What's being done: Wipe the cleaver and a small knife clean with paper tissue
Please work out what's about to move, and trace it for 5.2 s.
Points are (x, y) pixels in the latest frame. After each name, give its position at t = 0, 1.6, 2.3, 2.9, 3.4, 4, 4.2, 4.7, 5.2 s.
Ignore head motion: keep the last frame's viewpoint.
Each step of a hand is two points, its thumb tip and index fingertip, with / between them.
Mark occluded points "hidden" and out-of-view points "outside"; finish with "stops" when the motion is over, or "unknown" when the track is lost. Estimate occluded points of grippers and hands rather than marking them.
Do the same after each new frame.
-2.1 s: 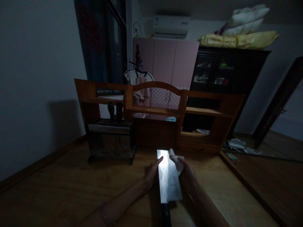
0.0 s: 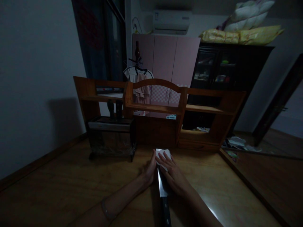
white paper tissue: (164, 158) (162, 160) (172, 154) (172, 154) (164, 161) (171, 159) (174, 159) (164, 157) (164, 163)
right hand: (162, 168)/(158, 156) (162, 173)/(155, 159) (171, 163)/(167, 153) (172, 164)/(168, 153) (165, 172)/(158, 159) (171, 166)/(167, 156) (172, 166)/(169, 156) (165, 170)/(160, 158) (167, 169)/(161, 160)

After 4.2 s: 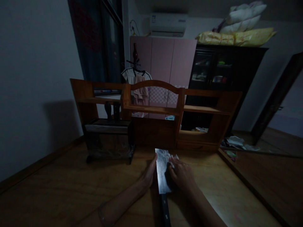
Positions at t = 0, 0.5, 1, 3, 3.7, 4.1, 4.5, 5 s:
white paper tissue: (172, 160) (163, 158) (162, 164) hidden (161, 168) (166, 167) (162, 162) (162, 162)
left hand: (159, 154)/(170, 156) (157, 154)/(167, 156) (157, 154)/(168, 158) (158, 154)/(170, 158) (157, 154)/(166, 161) (157, 153)/(168, 158) (156, 153)/(166, 160) (155, 153)/(165, 160)
right hand: (171, 167)/(168, 158) (164, 172)/(158, 160) (166, 171)/(159, 162) unknown

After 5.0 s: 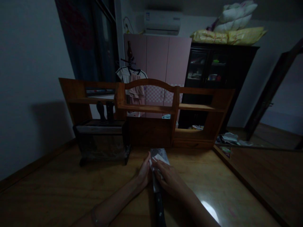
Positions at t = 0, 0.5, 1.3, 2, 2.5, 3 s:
left hand: (151, 153)/(161, 159) (151, 152)/(162, 157) (154, 154)/(162, 157) (154, 162)/(159, 160) (156, 162)/(161, 161) unknown
right hand: (157, 173)/(152, 161) (160, 172)/(152, 161) (160, 169)/(153, 163) stops

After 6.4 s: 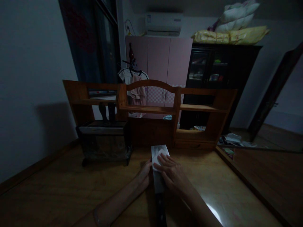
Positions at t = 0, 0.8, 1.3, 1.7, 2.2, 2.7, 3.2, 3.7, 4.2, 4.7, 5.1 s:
white paper tissue: (160, 159) (160, 157) (164, 156) (164, 155) (166, 155) (177, 149) (165, 157) (162, 161) (162, 167) (156, 164) (163, 156)
right hand: (164, 173)/(154, 164) (167, 170)/(158, 160) (168, 168)/(160, 157) (165, 170)/(157, 158) (168, 164)/(163, 153) (178, 155)/(174, 147) (162, 168)/(156, 158) (157, 174)/(151, 162) (165, 167)/(162, 156) (155, 177)/(151, 163) (168, 163)/(163, 154)

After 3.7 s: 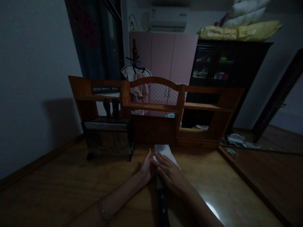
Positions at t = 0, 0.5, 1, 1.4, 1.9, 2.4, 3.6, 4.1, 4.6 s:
steel cleaver with black handle: (163, 178) (163, 178) (163, 179) (166, 181) (167, 184) (165, 181) (157, 177) stops
white paper tissue: (165, 158) (165, 164) (158, 160) (165, 154) (161, 155) (165, 158) (155, 170) (163, 167) (160, 164)
left hand: (152, 149)/(164, 155) (153, 149)/(165, 153) (153, 149)/(166, 154) (159, 151)/(168, 153) (168, 175)/(172, 162) (161, 156)/(165, 155) (151, 152)/(159, 158) (152, 151)/(161, 155) (153, 151)/(162, 153)
right hand: (160, 170)/(154, 158) (168, 164)/(165, 153) (158, 173)/(154, 160) (170, 161)/(165, 151) (165, 161)/(161, 150) (167, 160)/(164, 151) (159, 170)/(151, 162) (165, 166)/(161, 160) (162, 168)/(158, 157)

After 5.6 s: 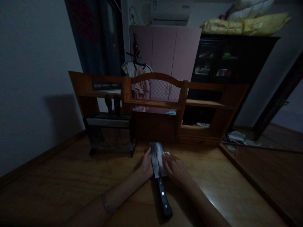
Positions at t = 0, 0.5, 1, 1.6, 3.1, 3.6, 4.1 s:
white paper tissue: (164, 161) (164, 163) (161, 169) (165, 161) (169, 171) (168, 171) (166, 170)
right hand: (165, 161)/(161, 156) (165, 161)/(161, 158) (164, 167)/(159, 164) (167, 160)/(162, 156) (168, 159)/(169, 167) unknown

